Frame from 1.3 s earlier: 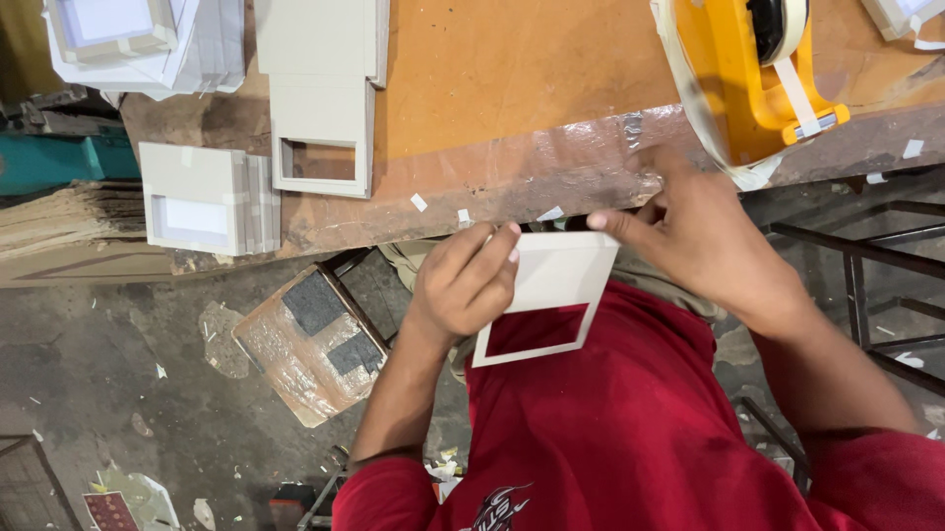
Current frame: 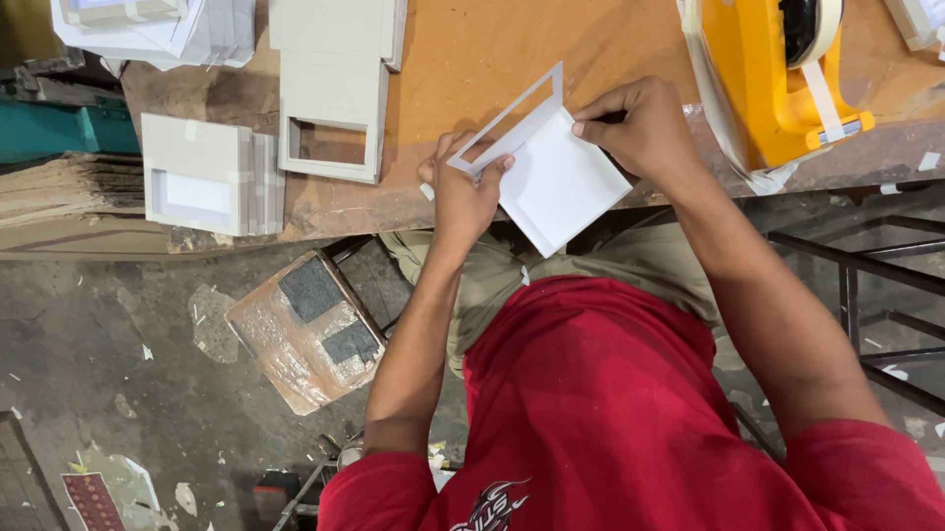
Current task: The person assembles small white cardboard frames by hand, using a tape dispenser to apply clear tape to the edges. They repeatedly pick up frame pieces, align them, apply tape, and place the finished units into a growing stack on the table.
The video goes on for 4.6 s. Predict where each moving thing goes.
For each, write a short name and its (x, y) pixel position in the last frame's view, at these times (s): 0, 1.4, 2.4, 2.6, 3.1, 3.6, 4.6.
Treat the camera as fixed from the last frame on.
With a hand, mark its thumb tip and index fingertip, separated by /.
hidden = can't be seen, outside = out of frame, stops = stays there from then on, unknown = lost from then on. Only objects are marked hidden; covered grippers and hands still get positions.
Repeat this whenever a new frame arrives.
white cardboard frame box with window lid: (549, 174) (552, 174) (533, 143) (532, 140) (533, 139) (530, 137) (520, 139)
small piece of tape: hidden hidden (846, 133) (835, 142) (845, 161) (708, 184) (587, 149)
left hand: (508, 159)/(502, 150) (499, 159)/(505, 140) (477, 134)/(477, 111) (475, 135)/(476, 110) (473, 133)/(474, 109) (547, 257)/(523, 184) (562, 185)/(556, 174)
right hand: (580, 128)/(580, 115) (609, 141)/(620, 127) (853, 145)/(901, 127) (841, 155)/(893, 150) (862, 175)/(890, 174) (713, 198)/(720, 188) (590, 151)/(614, 141)

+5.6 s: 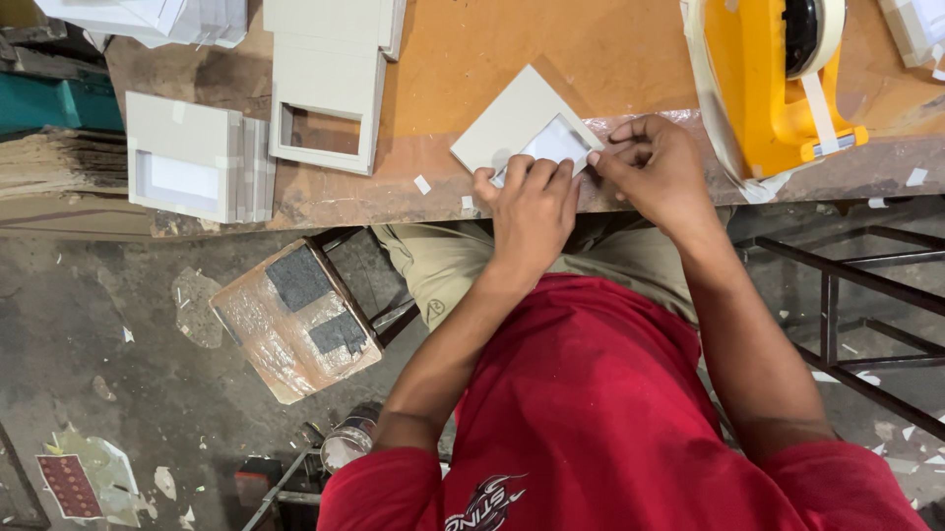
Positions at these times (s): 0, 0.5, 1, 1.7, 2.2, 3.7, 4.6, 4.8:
white cardboard frame box with window lid: (527, 137) (538, 136) (550, 158) (553, 180) (568, 199) (528, 139) (539, 139) (552, 136)
small piece of tape: (594, 152) (602, 163) (607, 197) (622, 223) (629, 252) hidden hidden hidden
small piece of tape: hidden hidden hidden hidden hidden (843, 143) (660, 236) (587, 205)
left hand: (577, 181)/(571, 166) (581, 189)/(571, 164) (561, 231)/(574, 194) (567, 256)/(582, 223) (578, 274)/(588, 248) (504, 203)/(489, 179) (546, 224)/(507, 131) (562, 223)/(517, 133)
right hand: (594, 157)/(614, 142) (604, 167)/(614, 163) (609, 203)/(620, 200) (626, 238)/(629, 217) (637, 261)/(648, 239) (850, 159)/(897, 147) (670, 242)/(693, 239) (596, 214)/(620, 207)

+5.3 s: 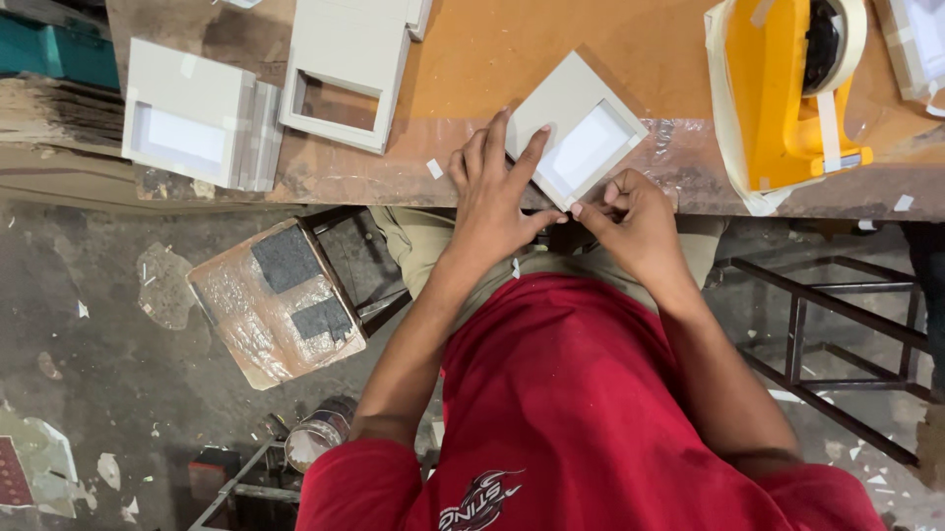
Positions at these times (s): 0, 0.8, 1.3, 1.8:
white cardboard frame box with window lid: (574, 130) (575, 130) (579, 145) (583, 167)
small piece of tape: (571, 204) (567, 205) (573, 219) (571, 243)
left hand: (562, 223)/(548, 128) (563, 231)/(547, 134) (553, 227)/(553, 145) (541, 216)/(555, 166)
right hand: (578, 208)/(608, 205) (574, 208)/(597, 210) (582, 225)/(580, 224) (579, 246)/(576, 229)

